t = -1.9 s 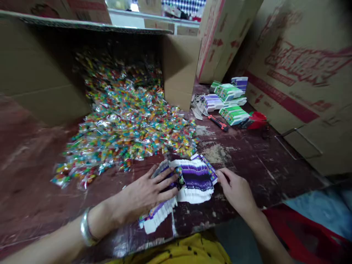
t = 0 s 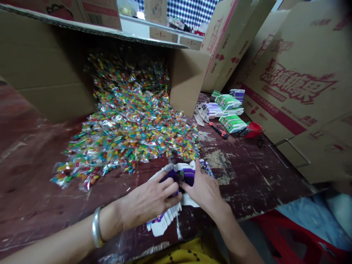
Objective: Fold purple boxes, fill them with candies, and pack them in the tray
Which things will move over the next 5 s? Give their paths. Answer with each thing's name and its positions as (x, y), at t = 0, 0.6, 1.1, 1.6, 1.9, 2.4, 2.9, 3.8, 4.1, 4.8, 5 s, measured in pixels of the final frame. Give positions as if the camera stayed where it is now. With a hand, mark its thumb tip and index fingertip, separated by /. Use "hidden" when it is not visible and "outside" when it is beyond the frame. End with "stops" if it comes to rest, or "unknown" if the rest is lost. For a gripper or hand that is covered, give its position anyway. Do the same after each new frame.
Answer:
fanned stack of flat purple boxes: (175, 185) (166, 196) (166, 195) (166, 195) (166, 196) (166, 195) (167, 194) (166, 193) (166, 193) (167, 193) (171, 191)
small bunch of flat purple boxes: (191, 178) (210, 167) (221, 174) (210, 177) (203, 179) (190, 186) (193, 187) (191, 186) (189, 184) (194, 185) (195, 184)
left hand: (172, 203)/(183, 196) (163, 209)/(181, 195) (162, 213)/(181, 195) (161, 210)/(181, 196) (163, 210)/(181, 196) (162, 204)/(180, 196) (163, 204)/(181, 196) (159, 206)/(182, 193) (159, 207)/(183, 193) (159, 205)/(182, 193) (157, 213)/(183, 192)
right hand: (183, 180)/(197, 159) (207, 174)/(218, 149) (223, 164)/(210, 161) unknown

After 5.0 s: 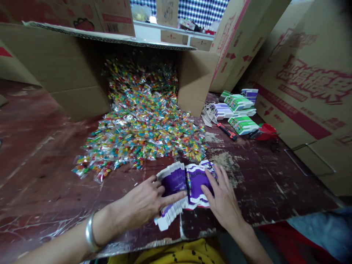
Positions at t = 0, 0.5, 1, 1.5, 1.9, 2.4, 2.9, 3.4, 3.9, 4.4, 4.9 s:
fanned stack of flat purple boxes: (175, 189) (180, 186) (180, 185) (181, 185) (181, 186) (183, 183) (193, 178) (191, 178) (185, 180) (185, 184) (174, 187)
left hand: (161, 209)/(186, 191) (185, 227)/(189, 187) (194, 231)/(198, 190) (201, 228)/(202, 189) (210, 227)/(215, 192) (203, 199)/(206, 188) (197, 197)/(204, 187) (203, 200)/(206, 194) (209, 201)/(211, 199) (222, 234)/(221, 192) (192, 232)/(194, 192)
right hand: (205, 186)/(206, 169) (203, 189)/(200, 170) (209, 182)/(203, 167) (211, 181)/(205, 167) (213, 180)/(207, 167) (213, 180)/(208, 166) (214, 181)/(211, 166) (218, 185)/(211, 174) (215, 193)/(207, 180) (229, 182)/(226, 168) (199, 194)/(196, 172)

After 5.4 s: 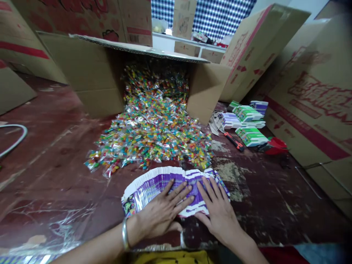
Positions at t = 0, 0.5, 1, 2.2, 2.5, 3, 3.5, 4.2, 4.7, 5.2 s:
fanned stack of flat purple boxes: (177, 191) (175, 195) (176, 195) (172, 196) (169, 196) (174, 199) (181, 202) (182, 200) (182, 201) (181, 204)
left hand: (185, 231)/(196, 199) (165, 242)/(172, 196) (144, 242)/(155, 199) (131, 149)/(130, 131) (149, 243)/(150, 192) (175, 223)/(173, 188) (192, 231)/(186, 192) (193, 238)/(185, 192) (179, 248)/(167, 198) (124, 209)/(112, 204)
right hand: (199, 209)/(198, 184) (171, 193)/(164, 174) (156, 187)/(150, 178) (165, 151)/(160, 137) (175, 185)/(170, 165) (174, 184)/(171, 172) (190, 191)/(186, 174) (196, 204)/(193, 180) (186, 211)/(180, 186) (163, 208)/(156, 189)

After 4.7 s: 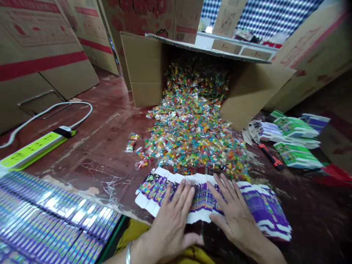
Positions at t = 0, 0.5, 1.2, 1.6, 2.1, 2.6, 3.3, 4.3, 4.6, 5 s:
small purple candy box: (147, 188) (149, 187) (147, 192) (158, 202) (158, 227) (160, 196) (162, 202) (147, 204) (135, 204) (106, 186)
left hand: (203, 242)/(195, 191) (154, 189)/(145, 182) (141, 189)/(144, 189) (149, 207)/(155, 198) (159, 241)/(173, 215) (157, 192)/(157, 188) (159, 195)/(156, 187) (149, 197)/(152, 185) (134, 196)/(131, 194) (108, 194)/(108, 182)
right hand: (211, 211)/(208, 185) (190, 200)/(185, 180) (158, 190)/(153, 176) (162, 206)/(160, 206) (166, 242)/(162, 251) (168, 188)/(169, 199) (171, 185)/(169, 185) (156, 192)/(155, 193) (140, 171)/(139, 174) (120, 153)/(121, 147)

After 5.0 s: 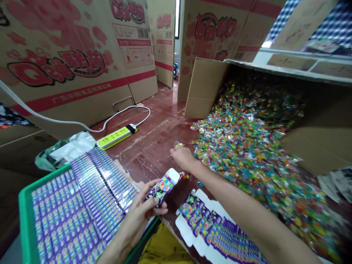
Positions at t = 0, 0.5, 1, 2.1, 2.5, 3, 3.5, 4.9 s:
small purple candy box: (162, 188) (181, 192) (202, 209) (214, 226) (207, 222) (166, 188) (116, 141) (117, 146)
small purple candy box: (188, 208) (188, 208) (188, 208) (188, 208) (188, 208) (188, 208) (188, 208) (198, 216)
clear packet of colorful candies: (174, 153) (186, 176) hidden hidden hidden hidden hidden hidden
left hand: (162, 197)/(160, 184) (182, 202)/(181, 190) (197, 209)/(189, 187) (205, 225)/(199, 198) (202, 219)/(199, 199) (164, 186)/(167, 175) (124, 143)/(123, 138) (190, 206)/(185, 210)
right hand: (168, 158)/(169, 152) (194, 172)/(187, 170) (208, 190)/(204, 192) (209, 204)/(213, 206) (209, 212)/(209, 209) (192, 225)/(193, 181) (209, 217)/(206, 187) (214, 203)/(209, 197)

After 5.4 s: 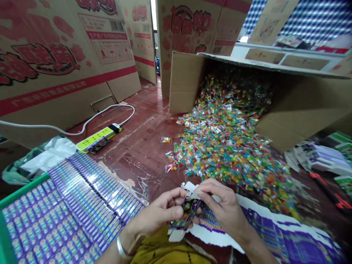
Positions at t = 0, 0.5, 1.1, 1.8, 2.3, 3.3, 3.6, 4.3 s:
small purple candy box: (186, 213) (195, 215) (186, 200) (188, 212) (185, 214) (172, 204) (154, 177) (166, 179)
clear packet of colorful candies: (166, 139) (166, 139) (166, 139) (166, 139) (166, 139) (166, 139) (164, 139) (167, 162)
left hand: (186, 213)/(194, 204) (192, 236)/(204, 210) (186, 197)/(180, 184) (186, 205)/(187, 191) (183, 202)/(175, 196) (169, 193)/(166, 191) (147, 180)/(142, 172) (166, 188)/(166, 179)
right hand: (203, 194)/(198, 193) (202, 225)/(196, 220) (194, 198)/(192, 194) (194, 191)/(192, 196) (192, 195)/(193, 198) (175, 171)/(173, 173) (161, 139)/(162, 135) (167, 160)/(171, 160)

